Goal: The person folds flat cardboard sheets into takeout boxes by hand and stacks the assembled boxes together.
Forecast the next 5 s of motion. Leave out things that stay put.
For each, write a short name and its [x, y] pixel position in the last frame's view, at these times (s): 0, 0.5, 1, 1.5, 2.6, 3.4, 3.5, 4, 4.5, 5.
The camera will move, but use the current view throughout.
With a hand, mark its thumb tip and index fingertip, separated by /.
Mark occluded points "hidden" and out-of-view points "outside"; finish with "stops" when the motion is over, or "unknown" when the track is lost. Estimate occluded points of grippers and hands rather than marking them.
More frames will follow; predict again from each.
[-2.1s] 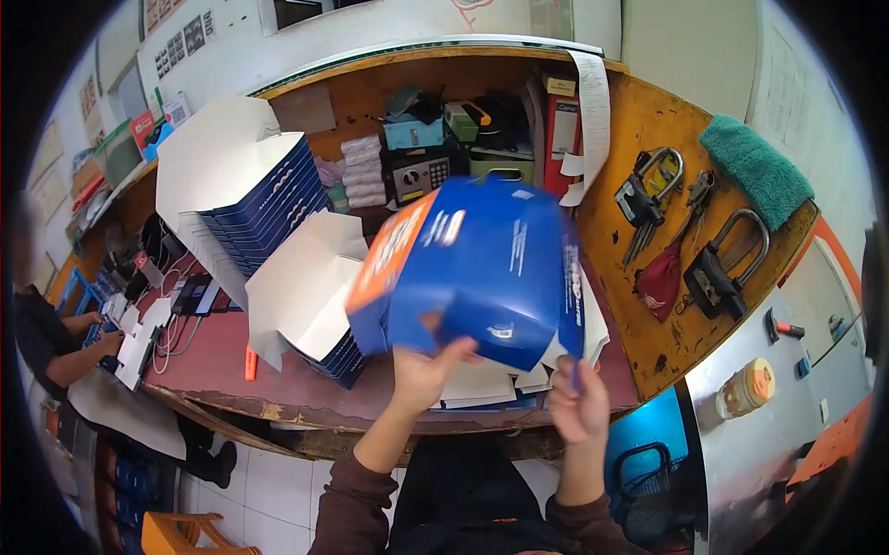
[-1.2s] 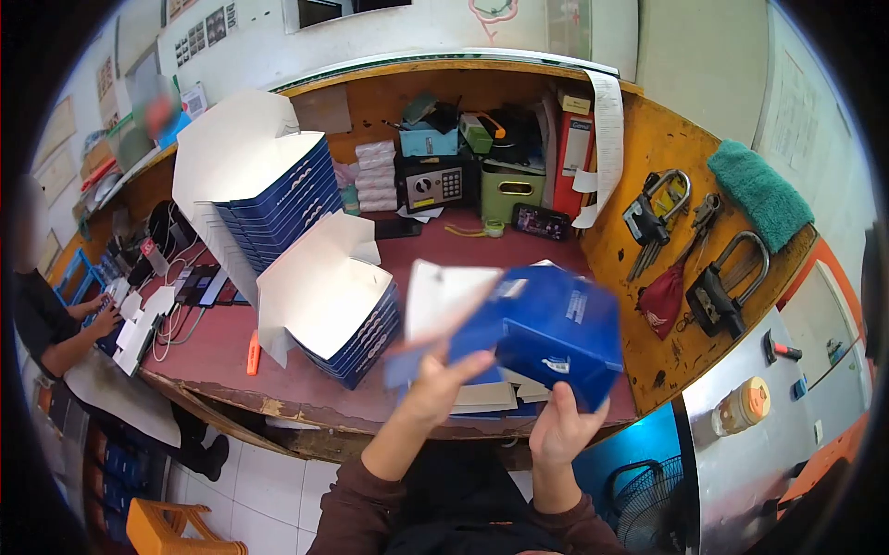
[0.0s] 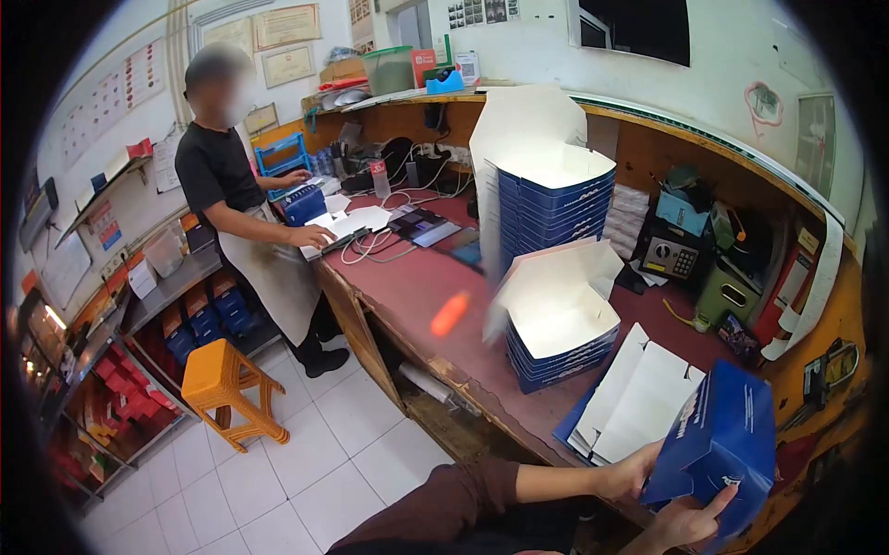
blue and orange cardboard takeout box: [715, 444] [714, 371] [701, 386] [710, 407] [564, 287] [568, 287] [567, 288] [557, 299] [564, 307] [593, 303]
blue and orange cardboard takeout box: [642, 400] [642, 400] [642, 400] [642, 400] [642, 400] [642, 400] [642, 400] [642, 400] [642, 400] [671, 406]
left hand: [661, 481]/[694, 457] [667, 431]/[675, 395] [658, 445]/[667, 438] [661, 425]/[647, 447] [522, 355]/[528, 351] [526, 360]/[537, 352] [511, 350]/[525, 334] [522, 352]/[517, 325] [545, 368]/[527, 348] [630, 457]/[652, 424]
right hand: [720, 491]/[730, 479] [739, 489]/[744, 467] [699, 454]/[708, 448] [687, 450]/[705, 430] [536, 332]/[556, 333] [533, 329]/[537, 329] [532, 326]/[535, 326] [579, 270]/[595, 277] [597, 286]/[602, 293] [717, 391]/[696, 379]

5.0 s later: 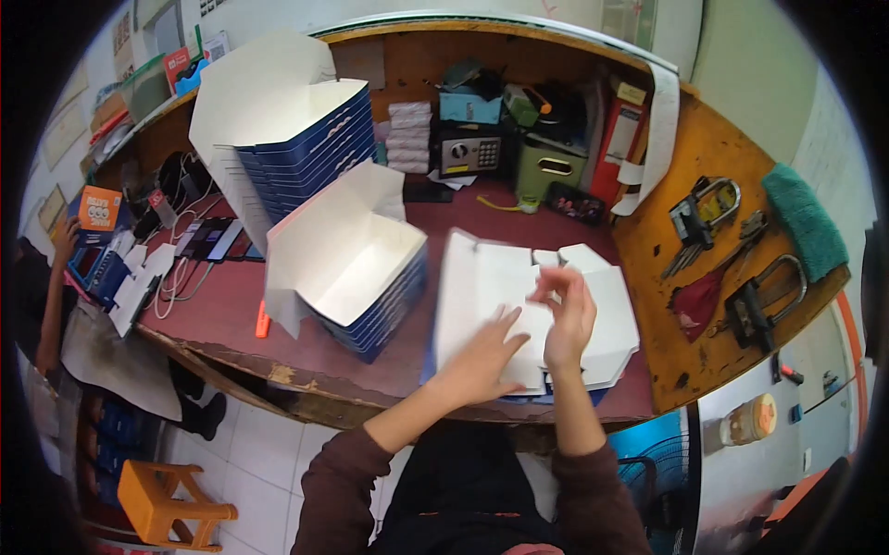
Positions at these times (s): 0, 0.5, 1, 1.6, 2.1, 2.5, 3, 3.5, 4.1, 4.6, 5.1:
blue and orange cardboard takeout box: [528, 308] [568, 279] [536, 288] [636, 325] [605, 335] [622, 330] [568, 307] [587, 336] [555, 298] [549, 307] [537, 312]
left hand: [512, 376]/[516, 334] [519, 291]/[516, 307] [568, 360]/[569, 335] [571, 344]/[574, 310] [555, 356]/[546, 331] [518, 313]/[538, 314] [481, 350]/[514, 333] [557, 369]/[551, 342] [533, 355]/[538, 346] [497, 339]/[498, 356] [473, 350]/[445, 290]
right hand: [573, 279]/[542, 275] [520, 380]/[506, 385] [630, 368]/[633, 371] [610, 394]/[638, 365] [586, 403]/[609, 372] [525, 400]/[534, 376] [622, 365]/[614, 352] [602, 358]/[617, 339] [569, 343]/[577, 336] [539, 350]/[569, 318] [462, 366]/[466, 312]

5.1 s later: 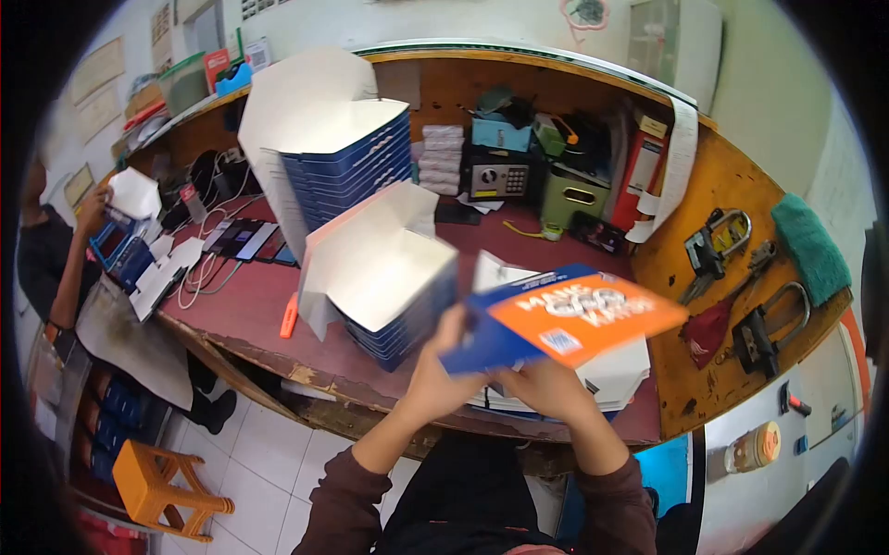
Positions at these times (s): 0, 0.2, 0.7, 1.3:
blue and orange cardboard takeout box: [556, 326] [453, 258] [363, 235] [371, 248]
left hand: [494, 361]/[472, 304] [430, 337]/[411, 307] [359, 336]/[361, 330] [361, 333]/[360, 330]
right hand: [483, 374]/[491, 324] [449, 371]/[461, 338] [369, 316]/[385, 301] [382, 327]/[388, 316]

